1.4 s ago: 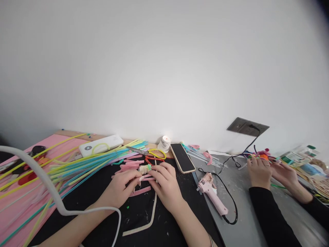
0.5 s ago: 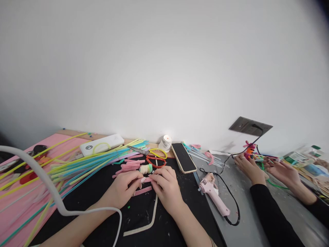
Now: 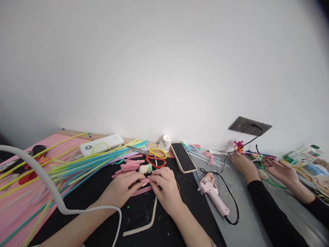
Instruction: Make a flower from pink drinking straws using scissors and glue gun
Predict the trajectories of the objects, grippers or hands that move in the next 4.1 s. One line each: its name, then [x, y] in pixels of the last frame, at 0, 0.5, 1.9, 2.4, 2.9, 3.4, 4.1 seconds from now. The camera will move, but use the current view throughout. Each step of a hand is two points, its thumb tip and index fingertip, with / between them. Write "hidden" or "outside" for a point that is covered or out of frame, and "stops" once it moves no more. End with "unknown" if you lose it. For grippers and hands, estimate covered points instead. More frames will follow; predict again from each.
left hand: [144, 181]/[146, 182] [142, 181]/[146, 182] [140, 174]/[142, 177] [142, 178]/[145, 177] stops
right hand: [151, 179]/[147, 179] [151, 180]/[147, 179] [158, 175]/[156, 173] [156, 177]/[155, 172] [156, 175]/[156, 172] [155, 176]/[156, 172] [156, 176]/[155, 176]

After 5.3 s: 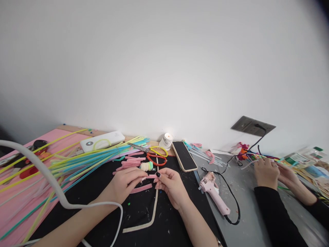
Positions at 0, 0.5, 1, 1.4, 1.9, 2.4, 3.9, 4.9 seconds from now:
short pink straw piece: [151, 176] [150, 179] [149, 178] [149, 179] [146, 182] [148, 179] [148, 175] [155, 168]
short pink straw piece: [141, 189] [141, 189] [141, 189] [141, 189] [141, 189] [141, 189] [141, 189] [146, 183]
left hand: [142, 176]/[148, 177] [145, 179]/[148, 178] [145, 178]/[148, 179] [144, 178]/[147, 180] [144, 180]/[147, 183] [143, 178]/[147, 181] [140, 173]/[140, 178] [144, 182]/[140, 187]
right hand: [157, 174]/[157, 175] [155, 175]/[155, 176] [156, 179]/[152, 180] [156, 180]/[151, 178] [152, 182]/[148, 182] [155, 179]/[150, 181] [159, 176]/[154, 179] [163, 172]/[160, 173]

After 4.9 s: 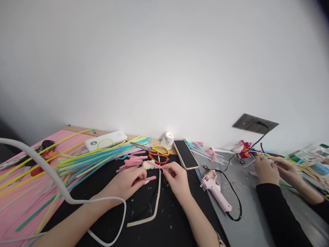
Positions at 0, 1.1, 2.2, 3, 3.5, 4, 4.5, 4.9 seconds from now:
pink hot glue gun: [214, 188] [214, 188] [214, 188] [211, 182] [213, 181] [198, 171] [182, 172] [168, 172]
short pink straw piece: [156, 165] hidden hidden [163, 190] stops
short pink straw piece: [148, 180] [148, 173] [145, 173] [141, 168] [142, 166] [143, 164] [143, 166] [146, 168]
left hand: [146, 179]/[142, 183] [141, 164]/[142, 170] [142, 164]/[146, 168] [144, 168]/[148, 168] [143, 167]/[149, 162] [145, 165]/[148, 164] [146, 170]/[146, 160] [148, 174]/[147, 170]
right hand: [164, 170]/[161, 170] [157, 180]/[160, 184] [165, 172]/[165, 180] [213, 185]/[216, 180] [217, 190]/[217, 181] [197, 179]/[194, 170] unknown

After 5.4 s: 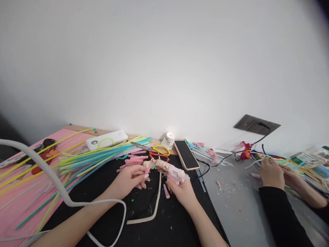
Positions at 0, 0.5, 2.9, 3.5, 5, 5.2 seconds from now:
pink hot glue gun: [170, 172] [170, 172] hidden [174, 170] [184, 180] [184, 180]
left hand: [150, 175]/[148, 174] [149, 175]/[149, 174] [150, 178]/[149, 172] [150, 175]/[147, 169] stops

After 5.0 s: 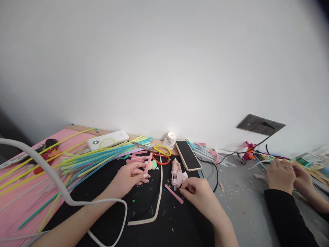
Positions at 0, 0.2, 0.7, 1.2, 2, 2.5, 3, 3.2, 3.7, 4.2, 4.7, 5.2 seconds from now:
short pink straw piece: [174, 194] [172, 193] [170, 185] [156, 162] [152, 168] [152, 171] [153, 170] [153, 170] [153, 171] [153, 169] [153, 175] [152, 178]
short pink straw piece: [148, 165] [148, 166] [149, 166] [149, 164] [149, 169] [151, 171] [151, 171] [151, 171] [151, 171] [152, 168] [152, 174] [151, 178]
left hand: [151, 174]/[148, 168] [151, 174]/[148, 168] [150, 175]/[148, 168] [150, 175]/[150, 169] [148, 178]/[152, 173] [147, 178]/[153, 178] [147, 180]/[155, 177] [148, 181]/[156, 177] [150, 185]/[155, 173] [147, 176]/[153, 171] [149, 178]/[154, 171] [152, 171]/[154, 174]
right hand: [185, 189]/[184, 193] [184, 199]/[180, 201] [176, 198]/[176, 194] [154, 173]/[162, 170] [152, 173]/[154, 175] [153, 174]/[154, 175] [155, 174]/[155, 176] [155, 174]/[155, 176] [154, 175]/[153, 176] [158, 173]/[158, 173] [161, 169]/[160, 170] [161, 167]/[161, 169]

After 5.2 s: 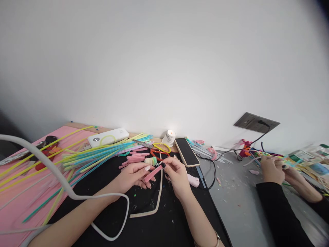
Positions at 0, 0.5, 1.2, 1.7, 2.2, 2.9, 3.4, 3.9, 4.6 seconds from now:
pink hot glue gun: [190, 178] [190, 178] [176, 172] [175, 169] [164, 166] [162, 167] [159, 169] [157, 174] [157, 172]
short pink straw piece: [153, 174] [149, 180] [144, 170] [141, 167] [139, 167] stops
short pink straw piece: [152, 173] [148, 180] [142, 170] [139, 167] [138, 167] stops
left hand: [153, 166]/[155, 170] [155, 175]/[157, 174] [150, 164]/[150, 159] [146, 158]/[148, 155] [145, 158]/[147, 154] [146, 158]/[148, 154] [145, 157]/[147, 154] stops
right hand: [162, 163]/[162, 165] [158, 168]/[156, 165] [188, 179]/[181, 168] [182, 180]/[180, 171] [163, 174]/[160, 168] [162, 175]/[156, 167] [160, 178]/[158, 179] [158, 184]/[153, 183] [159, 182]/[153, 180]

